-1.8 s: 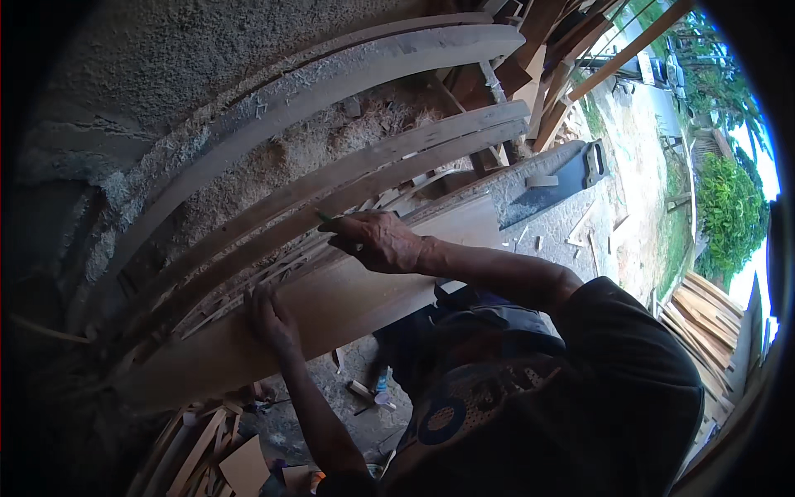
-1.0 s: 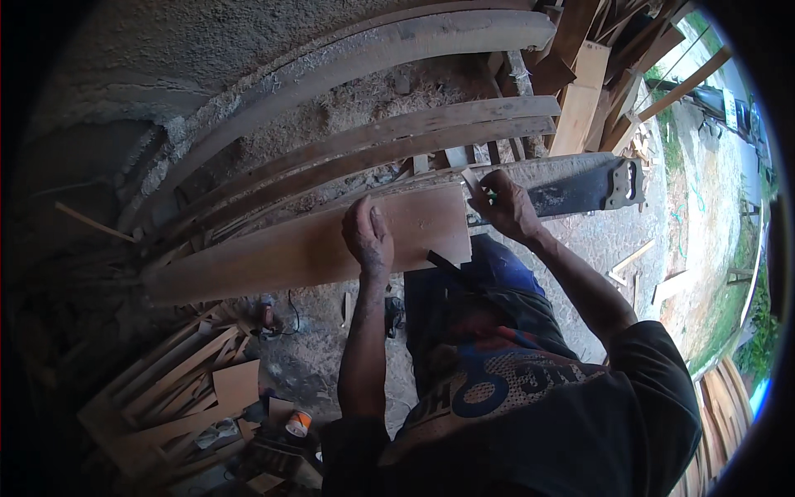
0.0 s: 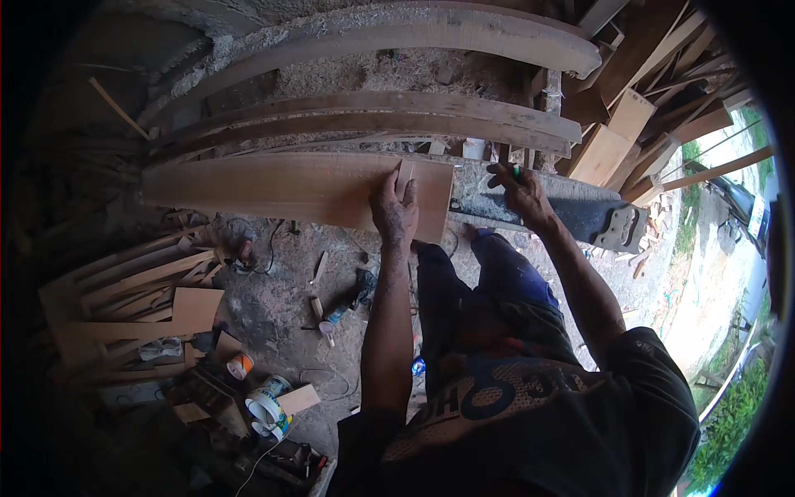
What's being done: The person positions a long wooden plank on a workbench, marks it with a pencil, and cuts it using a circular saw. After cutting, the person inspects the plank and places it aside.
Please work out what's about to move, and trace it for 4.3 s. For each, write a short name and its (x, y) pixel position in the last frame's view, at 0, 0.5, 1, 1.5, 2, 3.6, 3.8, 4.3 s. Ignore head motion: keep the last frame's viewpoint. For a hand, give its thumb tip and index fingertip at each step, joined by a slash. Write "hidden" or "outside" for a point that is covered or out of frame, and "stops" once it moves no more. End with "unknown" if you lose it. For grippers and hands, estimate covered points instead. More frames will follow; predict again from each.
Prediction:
green pencil: (515, 171) (529, 177) (513, 179) (500, 154) (414, 219) (350, 167) (320, 167) (244, 181)
small wooden block: (405, 175) (405, 175) (402, 175) (403, 173) (401, 177) (297, 302) (296, 327) (219, 272)
left hand: (402, 182)/(395, 172) (398, 183)/(384, 176) (405, 186)/(394, 183) (406, 185)/(393, 184) (409, 184)/(393, 182) (304, 290)/(311, 291) (304, 320)/(310, 318) (231, 269)/(237, 269)
right hand: (495, 168)/(488, 179) (512, 175)/(504, 183) (498, 179)/(492, 184) (494, 154)/(473, 173) (425, 229)/(417, 217) (361, 194)/(349, 176) (333, 192)/(317, 174) (256, 198)/(244, 190)

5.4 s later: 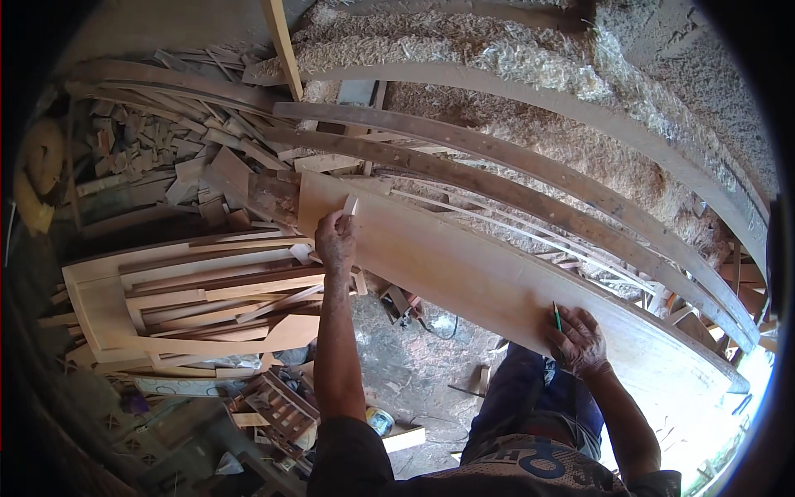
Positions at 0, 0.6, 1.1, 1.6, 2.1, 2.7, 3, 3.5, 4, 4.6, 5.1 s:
green pencil: (558, 318) (560, 318) (541, 314) (339, 255) (343, 245) (408, 283) (615, 274) hidden hidden hidden hidden
small wooden block: (349, 207) (352, 201) (358, 203) (364, 196) (367, 195) (378, 202) (577, 215) (760, 259) hidden hidden hidden
long narrow dark wooden strip: (528, 203) (528, 203) (528, 203) (528, 203) (528, 203) (528, 203) (528, 203) (528, 203) (528, 203) (528, 203) (620, 239)
left hand: (351, 219)/(341, 213) (354, 210)/(346, 206) (361, 206)/(354, 205) (368, 200)/(354, 195) (369, 197)/(356, 194) (381, 204)/(380, 195) (586, 289)/(589, 277) (642, 322)/(644, 310) (646, 318)/(637, 312) (647, 321)/(638, 316) (652, 319)/(644, 312)
right hand: (556, 343)/(552, 332) (557, 340)/(555, 332) (540, 337)/(538, 320) (365, 253)/(357, 245) (376, 248)/(366, 246) (437, 272)/(421, 258) (604, 298)/(591, 281) (762, 274)/(764, 265) unknown

